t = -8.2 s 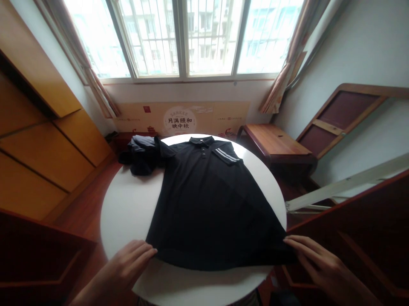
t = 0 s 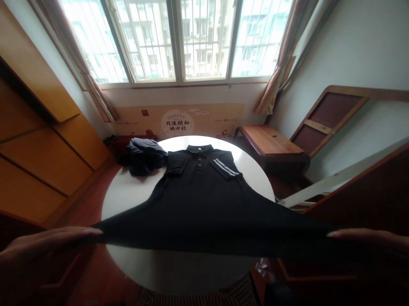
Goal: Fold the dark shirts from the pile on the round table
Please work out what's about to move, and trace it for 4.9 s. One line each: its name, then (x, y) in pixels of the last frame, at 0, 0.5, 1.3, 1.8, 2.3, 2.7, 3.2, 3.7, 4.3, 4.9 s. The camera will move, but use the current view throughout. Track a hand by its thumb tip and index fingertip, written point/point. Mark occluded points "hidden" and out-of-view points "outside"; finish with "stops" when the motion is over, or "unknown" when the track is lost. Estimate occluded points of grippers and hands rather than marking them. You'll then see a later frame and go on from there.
black polo shirt with striped cuffs: hidden hidden (207, 175) (206, 175) (205, 171) (204, 179) (204, 203) stops

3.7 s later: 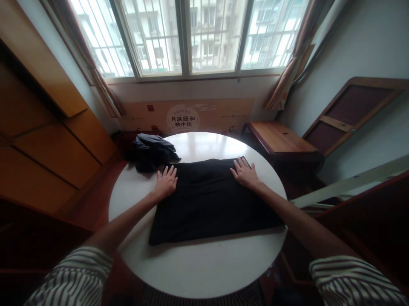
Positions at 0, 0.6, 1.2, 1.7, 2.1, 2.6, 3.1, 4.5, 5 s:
left hand: (183, 180)/(186, 170) (185, 230)/(195, 221) (214, 166)/(209, 161) (210, 161)/(206, 161) (211, 201)/(209, 185) (162, 219)/(161, 209) (154, 218)/(159, 208) (249, 231)/(246, 227) (242, 242)/(251, 221)
right hand: (227, 170)/(226, 160) (229, 266)/(217, 235) (209, 245)/(200, 234) (216, 247)/(207, 240) (220, 179)/(218, 170) (177, 180)/(173, 174) (163, 181)/(162, 173) (222, 166)/(223, 159) (219, 168)/(219, 161)

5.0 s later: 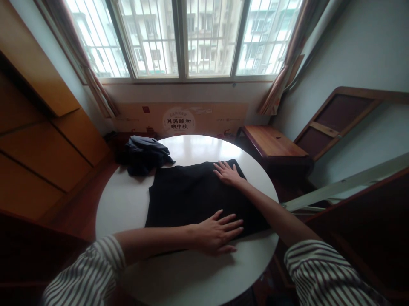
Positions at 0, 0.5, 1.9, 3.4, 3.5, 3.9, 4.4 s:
left hand: (236, 249)/(244, 226) (211, 250)/(222, 228) (172, 193)/(177, 193) (201, 167)/(198, 168) (201, 167)/(198, 168) (194, 146)/(194, 139) (195, 148)/(195, 147)
right hand: (213, 172)/(213, 164) (191, 181)/(191, 171) (179, 205)/(177, 192) (217, 225)/(205, 215) (218, 225)/(205, 215) (240, 219)/(220, 210) (249, 212)/(244, 202)

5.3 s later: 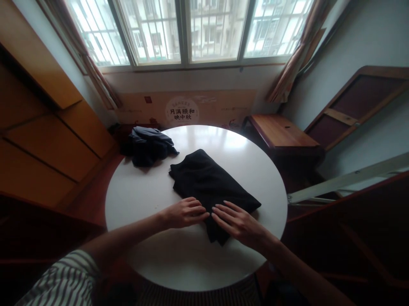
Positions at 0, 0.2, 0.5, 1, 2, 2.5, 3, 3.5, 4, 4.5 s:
black polo shirt with striped cuffs: (210, 189) (211, 190) (212, 193) (212, 195) (211, 199) (211, 199) (210, 195) (204, 189) (204, 189) (204, 194)
left hand: (202, 219)/(211, 216) (215, 227)/(224, 222) (201, 214)/(204, 200) (176, 190)/(186, 190) (202, 148)/(201, 151) (210, 159)/(211, 154) (202, 154)/(199, 156) (215, 164)/(216, 156) (210, 158)/(211, 149) (231, 164)/(229, 157)
right hand: (225, 221)/(213, 216) (243, 218)/(224, 213) (246, 224)/(228, 218) (229, 231)/(214, 225) (266, 210)/(248, 199) (226, 207)/(220, 191) (245, 204)/(241, 194) (220, 209)/(217, 198) (206, 259)/(201, 221) (222, 203)/(224, 191)

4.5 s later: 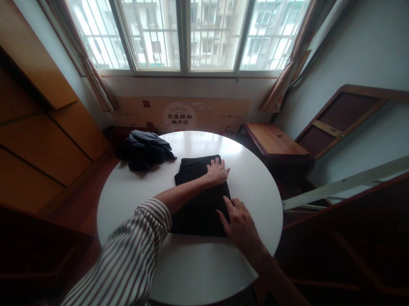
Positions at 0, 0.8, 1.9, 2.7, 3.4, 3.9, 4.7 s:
left hand: (228, 170)/(226, 163) (194, 211)/(191, 192) (179, 176)/(178, 174) (184, 170)/(183, 170) (182, 177)/(183, 170) (183, 172)/(182, 175) (185, 157)/(184, 158)
right hand: (220, 210)/(221, 197) (186, 172)/(184, 165) (191, 173)/(188, 165) (191, 173)/(188, 165) (191, 173)/(188, 165) (191, 174)/(188, 165) (180, 191)/(178, 177)

